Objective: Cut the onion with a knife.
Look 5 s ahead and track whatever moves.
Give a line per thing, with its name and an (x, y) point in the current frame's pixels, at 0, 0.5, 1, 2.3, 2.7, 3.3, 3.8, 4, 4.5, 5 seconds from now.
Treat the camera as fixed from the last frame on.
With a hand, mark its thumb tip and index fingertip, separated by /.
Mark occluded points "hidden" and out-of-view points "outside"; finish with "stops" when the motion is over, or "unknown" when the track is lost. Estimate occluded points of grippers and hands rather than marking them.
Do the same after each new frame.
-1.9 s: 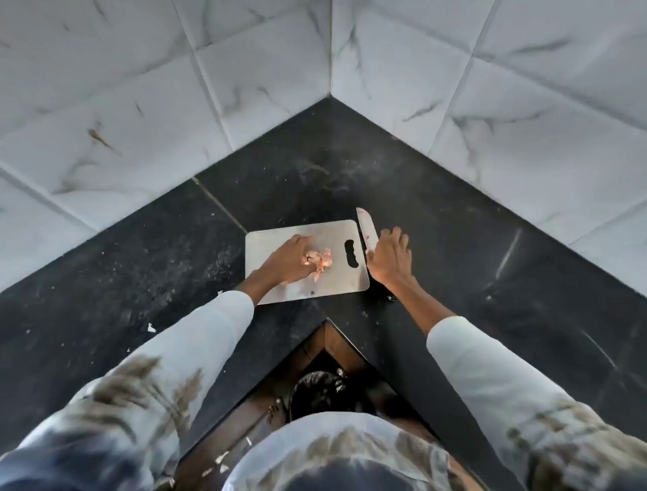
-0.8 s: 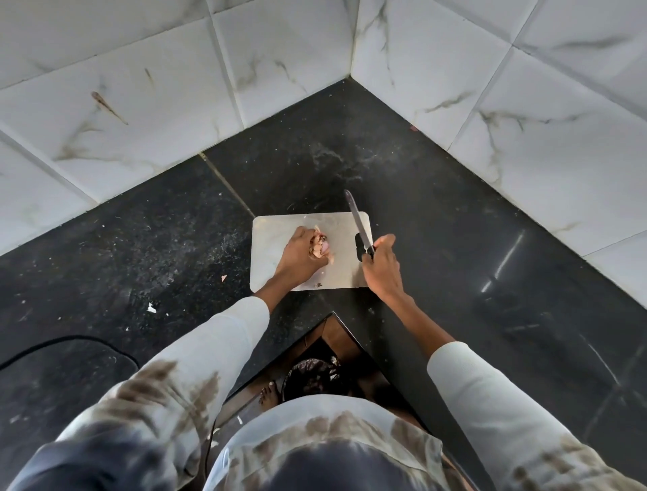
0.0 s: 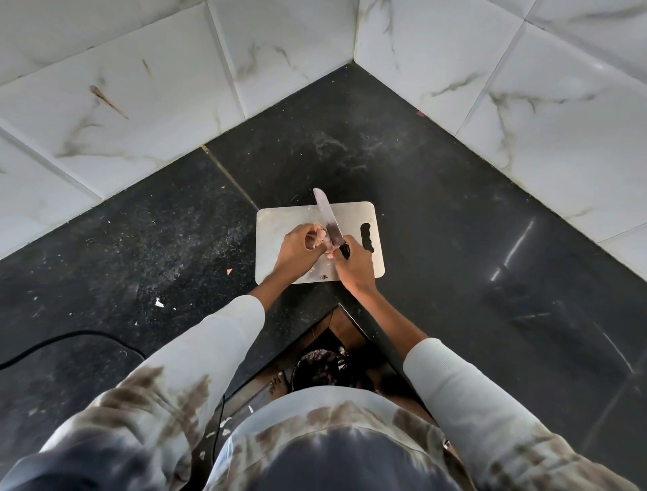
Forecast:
kitchen knife with black handle: (336, 235) (346, 239) (335, 249) (334, 245) (330, 243) (332, 245) (332, 250) (333, 252) (331, 254) (335, 261)
left hand: (330, 241)/(319, 230) (323, 246)/(315, 231) (319, 248)/(315, 232) (322, 246)/(317, 236) (322, 244)/(318, 235) (319, 246)/(319, 235) (315, 248)/(318, 235) (318, 249)/(318, 232) stops
right hand: (331, 248)/(336, 246) (351, 257)/(347, 239) (340, 266)/(337, 254) (343, 255)/(338, 247) (339, 256)/(334, 245) (341, 256)/(337, 251) (336, 270)/(336, 258) (335, 269)/(336, 258) (332, 274)/(339, 258) (334, 279)/(342, 268)

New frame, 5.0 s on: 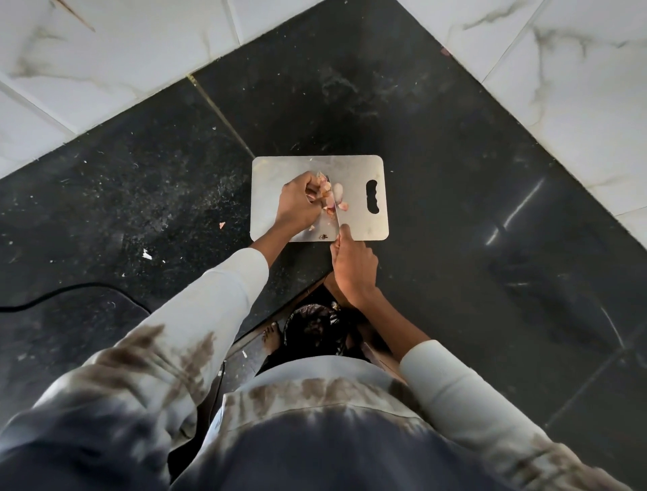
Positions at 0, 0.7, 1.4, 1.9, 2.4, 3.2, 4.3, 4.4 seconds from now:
kitchen knife with black handle: (338, 220) (346, 192) (329, 179) (344, 177) (330, 174) (326, 174) (334, 191) (327, 197)
small red onion: (320, 193) (313, 189) (313, 192) (297, 183) (306, 185) (303, 192) (309, 195) (307, 196)
left hand: (322, 202)/(321, 186) (325, 194)/(308, 175) (316, 207)/(315, 182) (309, 187)/(290, 173) (320, 184)/(300, 178) (310, 181)/(295, 185) (319, 211)/(307, 185) (318, 208)/(308, 186)
right hand: (335, 240)/(344, 228) (356, 205)/(355, 207) (328, 197)/(339, 180) (335, 195)/(350, 178) (321, 197)/(336, 180) (312, 192)/(325, 180) (336, 213)/(338, 197) (331, 219)/(332, 202)

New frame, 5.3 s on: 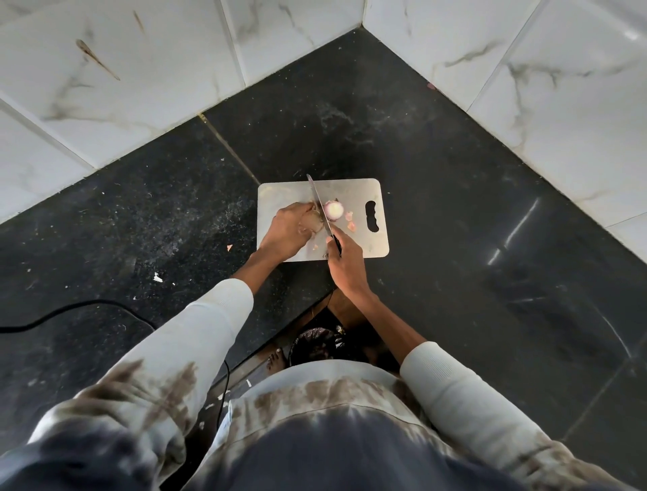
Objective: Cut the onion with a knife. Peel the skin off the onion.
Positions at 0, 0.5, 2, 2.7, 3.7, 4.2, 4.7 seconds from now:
kitchen knife with black handle: (327, 220) (333, 222) (327, 224) (327, 222) (339, 224) (387, 209) (392, 209)
right hand: (328, 238)/(329, 222) (340, 240)/(337, 224) (335, 243)/(333, 229) (335, 237)/(336, 217) (348, 245)/(348, 234) (384, 223)/(394, 219) (380, 216)/(392, 210)

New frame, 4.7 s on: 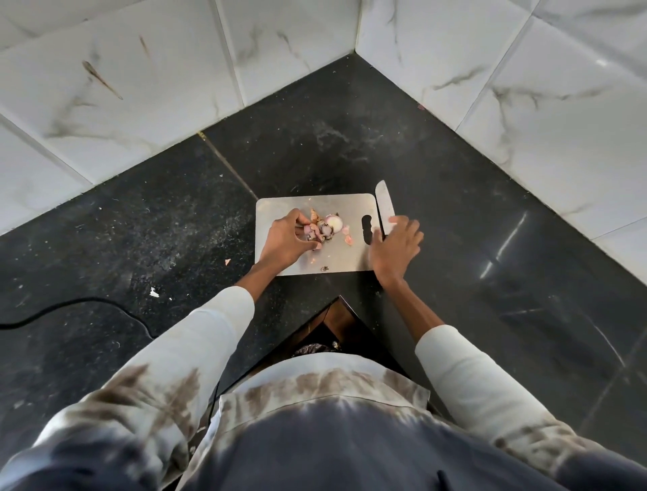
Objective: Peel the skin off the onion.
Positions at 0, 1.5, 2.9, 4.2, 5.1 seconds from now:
small red onion: (309, 231) (303, 217) (306, 219) (298, 213) (291, 224)
onion skin scraps: (331, 226) (320, 221) (321, 234) (315, 214) (328, 226)
left hand: (321, 243)/(310, 225) (295, 211)/(301, 222) (293, 211)/(307, 221) (307, 218)/(298, 218) (299, 229)/(287, 215)
right hand: (377, 229)/(388, 223) (313, 226)/(322, 212) (314, 221)/(318, 220) (307, 215)/(321, 217) (344, 226)/(345, 223)

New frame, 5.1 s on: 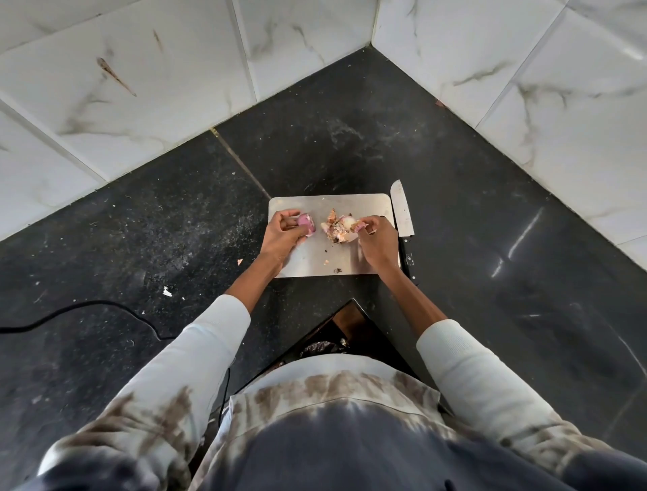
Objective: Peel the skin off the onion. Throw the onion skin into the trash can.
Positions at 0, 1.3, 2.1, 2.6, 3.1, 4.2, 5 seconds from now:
onion skin scraps: (342, 227) (342, 228) (345, 232) (335, 248) (334, 311) (335, 338) (326, 371)
left hand: (312, 230)/(301, 215) (315, 233)/(312, 207) (343, 229)/(345, 226) (337, 253)/(337, 248) (332, 332)/(333, 326) (323, 367)/(335, 352) (309, 279)/(313, 272)
right hand: (358, 228)/(359, 224) (361, 222)/(359, 217) (348, 230)/(354, 221) (350, 255)/(350, 249) (344, 332)/(343, 325) (340, 361)/(339, 346) (341, 274)/(340, 266)

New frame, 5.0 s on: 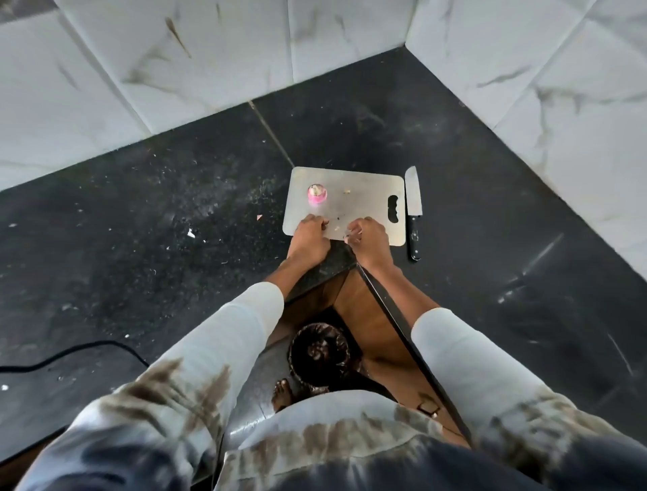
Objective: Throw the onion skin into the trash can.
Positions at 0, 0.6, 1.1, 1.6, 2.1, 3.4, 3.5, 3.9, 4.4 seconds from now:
left hand: (320, 237)/(324, 233) (329, 232)/(329, 224) (320, 234)/(328, 223) (321, 234)/(328, 222) (321, 233)/(327, 221) (340, 281)/(351, 281) (338, 304)/(348, 303) (312, 350)/(318, 343) (313, 346)/(326, 342)
right hand: (349, 238)/(350, 231) (352, 210)/(348, 212) (354, 219)/(343, 207) (351, 224)/(339, 213) (337, 228)/(339, 211) (346, 288)/(351, 286) (344, 309)/(347, 307) (338, 353)/(331, 349) (329, 342)/(330, 335)

